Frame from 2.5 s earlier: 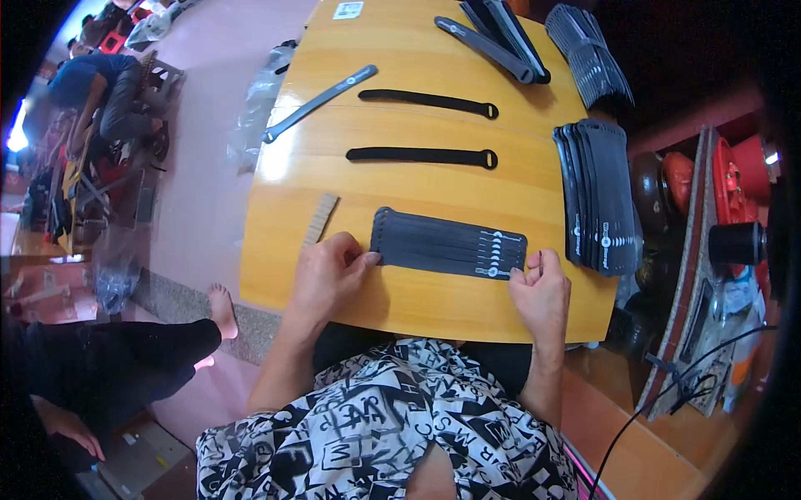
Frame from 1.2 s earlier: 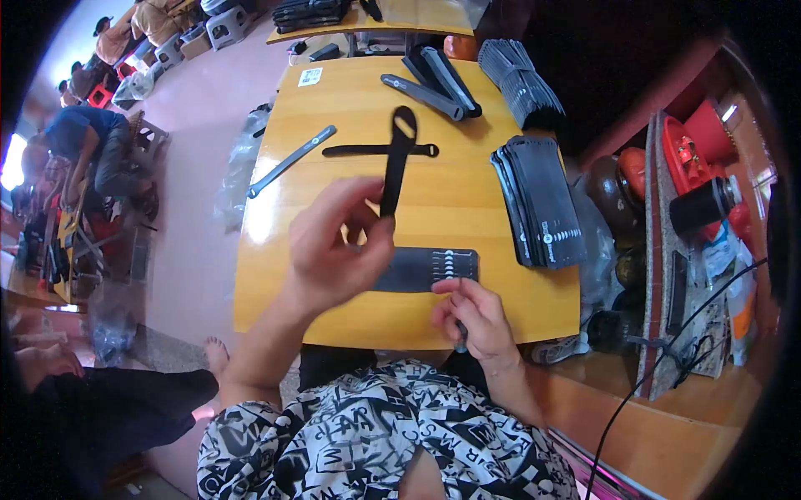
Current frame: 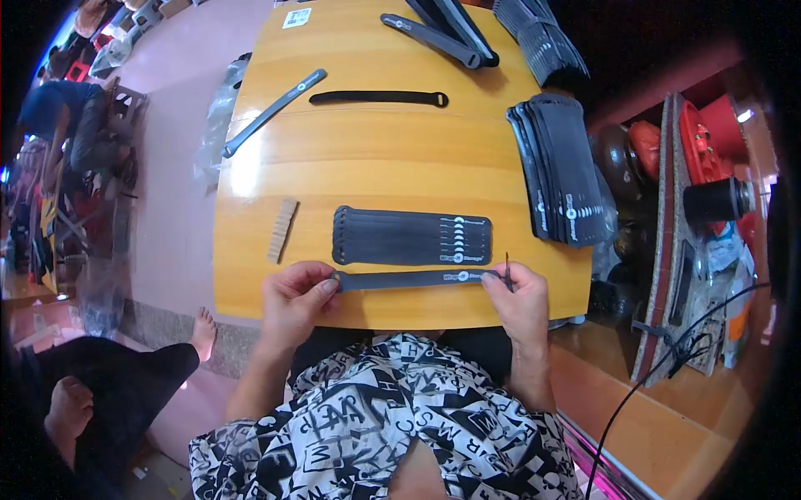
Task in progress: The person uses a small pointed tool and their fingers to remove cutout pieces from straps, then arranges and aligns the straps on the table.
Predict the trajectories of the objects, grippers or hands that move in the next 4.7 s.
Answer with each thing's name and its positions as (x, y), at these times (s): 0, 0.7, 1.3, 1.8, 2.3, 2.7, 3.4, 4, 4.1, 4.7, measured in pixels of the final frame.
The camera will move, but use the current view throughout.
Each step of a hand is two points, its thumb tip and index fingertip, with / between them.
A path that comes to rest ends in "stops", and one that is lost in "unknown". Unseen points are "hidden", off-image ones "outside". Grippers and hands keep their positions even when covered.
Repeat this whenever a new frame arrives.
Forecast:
black and gray strap: (413, 279) (405, 260) (410, 262) (409, 261) (406, 270) (406, 270) (406, 270) (406, 270) (406, 270) hidden
black and gray strap: (379, 96) (379, 96) (379, 96) (379, 96) (379, 96) (379, 96) (355, 171) (398, 293) (405, 292) (408, 271)
small pointed tool: (508, 272) (502, 263) (504, 259) (498, 257) (511, 265) (521, 263) (474, 296) (500, 306) (505, 298) (503, 269)
left hand: (333, 284)/(334, 275) (332, 258)/(329, 258) (336, 258)/(331, 260) (334, 257)/(330, 259) (322, 262)/(317, 257) (359, 200)/(359, 182) (374, 187)/(376, 178) (319, 296)/(322, 290) (324, 293)/(326, 285) (333, 266)/(331, 265)
right hand: (486, 275)/(485, 277) (484, 264)/(487, 268) (484, 261)/(487, 267) (483, 262)/(491, 270) (491, 261)/(503, 258) (503, 263)/(493, 267) (455, 298)/(451, 272) (480, 312)/(475, 306) (484, 304)/(480, 299) (486, 270)/(488, 276)

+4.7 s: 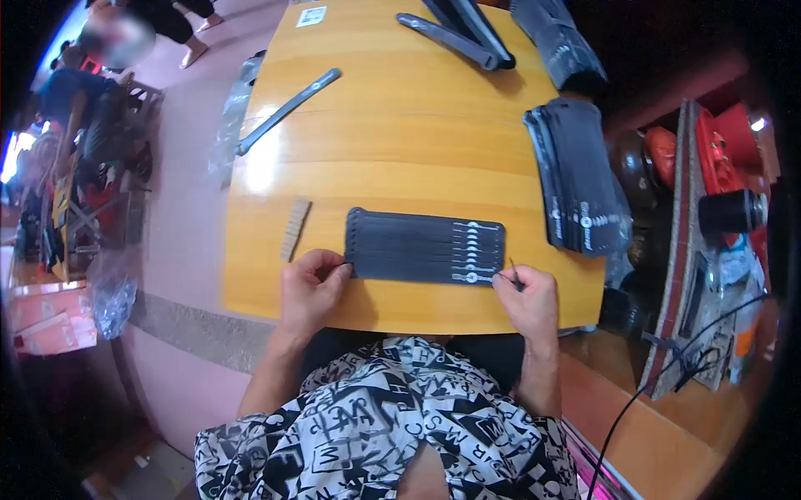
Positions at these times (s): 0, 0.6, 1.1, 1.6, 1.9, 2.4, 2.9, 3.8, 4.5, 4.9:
gray strap with white logo: (288, 109) (288, 109) (288, 109) (288, 109) (288, 109) (288, 109) (288, 109) (417, 307) (414, 316) (420, 292)
small pointed tool: (516, 276) (516, 275) (513, 273) (512, 273) (509, 272) (514, 285) (518, 300) (486, 331) (508, 324) (517, 290)
left hand: (344, 267)/(342, 266) (346, 267)/(342, 265) (345, 266)/(342, 265) (347, 267)/(342, 261) (346, 268)/(338, 264) (362, 277)/(367, 267) (267, 153)/(259, 135) (389, 339)/(404, 316) (334, 319)/(331, 307) (340, 296)/(342, 292)
right hand: (498, 277)/(500, 282) (497, 275)/(500, 279) (497, 272)/(503, 281) (495, 273)/(505, 283) (495, 272)/(506, 277) (462, 272)/(473, 271) (506, 280)/(495, 280) (461, 336)/(456, 324) (484, 329)/(485, 323) (501, 301)/(496, 297)

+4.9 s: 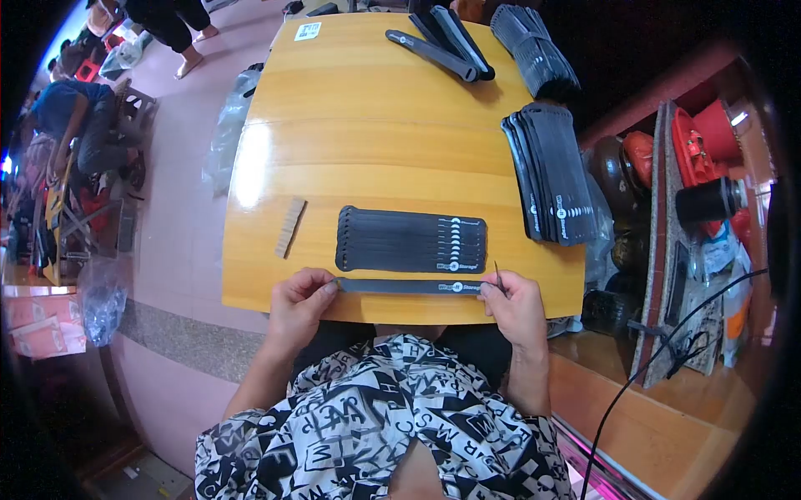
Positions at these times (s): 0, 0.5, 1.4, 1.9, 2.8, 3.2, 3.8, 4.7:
gray strap with white logo: (408, 286) (408, 273) (408, 274) (409, 271) (409, 272) (411, 268) hidden hidden
small pointed tool: (499, 279) (499, 270) (501, 268) (501, 266) (497, 265) (476, 247) (439, 216) (446, 214)
small tan ridged strip: (290, 227) (290, 227) (290, 227) (290, 227) (290, 227) (290, 227) (290, 227) (330, 238)
left hand: (333, 286)/(335, 283) (335, 268)/(332, 269) (337, 267)/(333, 267) (338, 266)/(334, 266) (336, 265)/(332, 265) (334, 264)/(327, 266) (409, 267)/(402, 217) (317, 246)/(325, 220)
right hand: (484, 289)/(479, 286) (481, 273)/(482, 279) (479, 269)/(481, 274) (479, 268)/(483, 276) (479, 265)/(484, 273) (478, 267)/(494, 267) (448, 226)/(454, 223) (451, 225)/(458, 223)

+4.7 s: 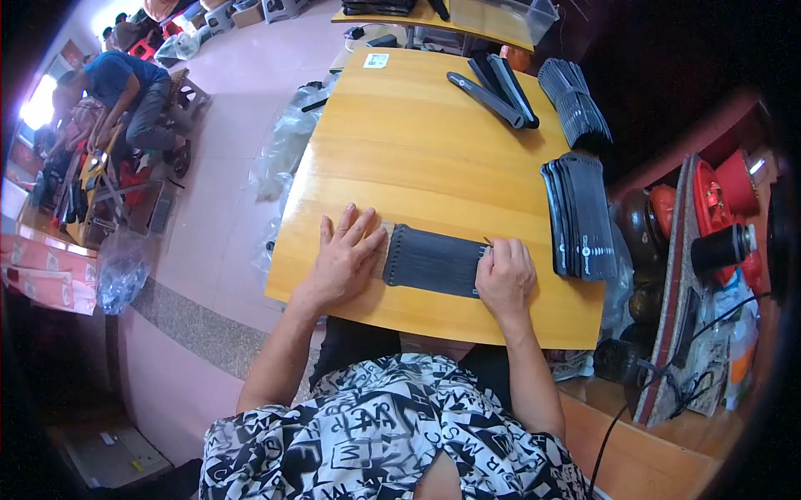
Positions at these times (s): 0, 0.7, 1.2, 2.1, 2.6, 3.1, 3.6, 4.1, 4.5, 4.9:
sheet of overlapped straps: (444, 262) (444, 262) (444, 262) (444, 262) (448, 265) (436, 207) (432, 300) (519, 281) (616, 231) (609, 222)
small pointed tool: (488, 241) (488, 241) (486, 241) (522, 250) (514, 246) (534, 280) (555, 318) (573, 355) (651, 296) (640, 282)
small tan ridged strip: (382, 250) (383, 252) (355, 231) stops
left hand: (371, 255)/(381, 233) (371, 254)/(378, 234) (409, 253)/(415, 220) (407, 293)/(406, 270) (383, 285)/(380, 265) (378, 284)/(370, 265) (400, 261)/(410, 252) (484, 227)/(495, 217) (597, 161)/(590, 153) (594, 156)/(589, 146)
right hand: (491, 252)/(498, 250) (490, 251)/(495, 250) (492, 253)/(497, 253) (514, 261)/(524, 264) (509, 251)/(515, 257) (566, 195)/(569, 192) (434, 401)/(442, 383) (560, 338)/(562, 324) (639, 285)/(635, 278) (628, 268)/(628, 265)

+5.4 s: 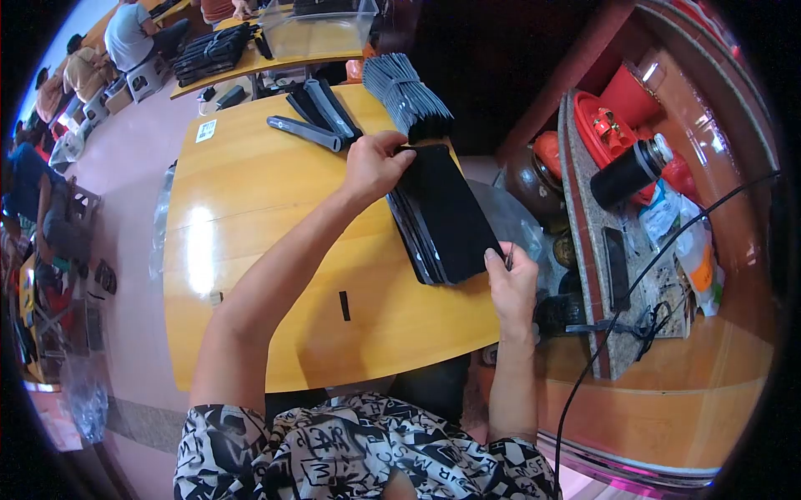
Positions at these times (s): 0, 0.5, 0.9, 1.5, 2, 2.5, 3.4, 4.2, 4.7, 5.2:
small pointed tool: (509, 259) (494, 261) (480, 251) (412, 277) (353, 298) (311, 220) (299, 234) (309, 242) (326, 228) hidden
thin bundle of gray straps: (304, 132) (304, 132) (304, 132) (304, 132) (304, 132) (304, 132) (304, 132) (298, 132) (267, 167) (271, 166)
loose pile of black and gray straps: (324, 111) (324, 111) (324, 111) (324, 111) (324, 111) (324, 111) (324, 111) (324, 111) (304, 154) (308, 145)
left hand: (409, 152)/(400, 141) (405, 157)/(400, 143) (415, 154)/(403, 144) (346, 404)/(335, 398) unknown
right hand: (489, 251)/(487, 249) (484, 255)/(495, 237) (458, 258)/(491, 226) (427, 349)/(422, 344) (344, 305)/(333, 283) (311, 225)/(307, 212) (316, 232)/(315, 231) (314, 228)/(318, 214) (314, 222)/(319, 207) (293, 153)/(326, 135)

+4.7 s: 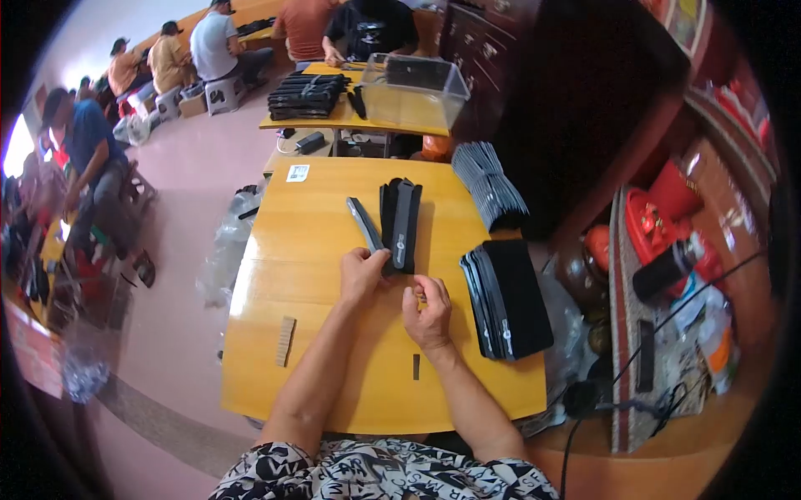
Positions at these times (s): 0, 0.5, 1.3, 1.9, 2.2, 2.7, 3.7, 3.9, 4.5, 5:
small pointed tool: (419, 297) hidden hidden hidden hidden hidden hidden (381, 404) (396, 396) (412, 418)
thin bundle of gray straps: (367, 229) (367, 228) (386, 234) (214, 159) (327, 181) (519, 484) (334, 366) (351, 372) (375, 386) (357, 398)
loose pile of black and gray straps: (400, 225) (403, 217) (400, 203) (404, 215) (400, 223) stops
left hand: (387, 249)/(383, 261) (390, 252)/(384, 261) (385, 259)/(373, 249) (217, 235)/(236, 202) (292, 315)/(288, 259) (440, 491)/(458, 463) (321, 411)/(318, 399) (337, 414)/(328, 400) (332, 424)/(332, 411) (300, 417)/(299, 386)
right hand: (409, 290)/(417, 278) (394, 223)/(424, 212) (381, 217)/(409, 200) (379, 208)/(415, 190) (365, 262)/(364, 261) (378, 406)/(383, 400) (393, 408)/(393, 407) (359, 402)/(373, 385) (388, 364)/(399, 360) (409, 382)/(411, 388)

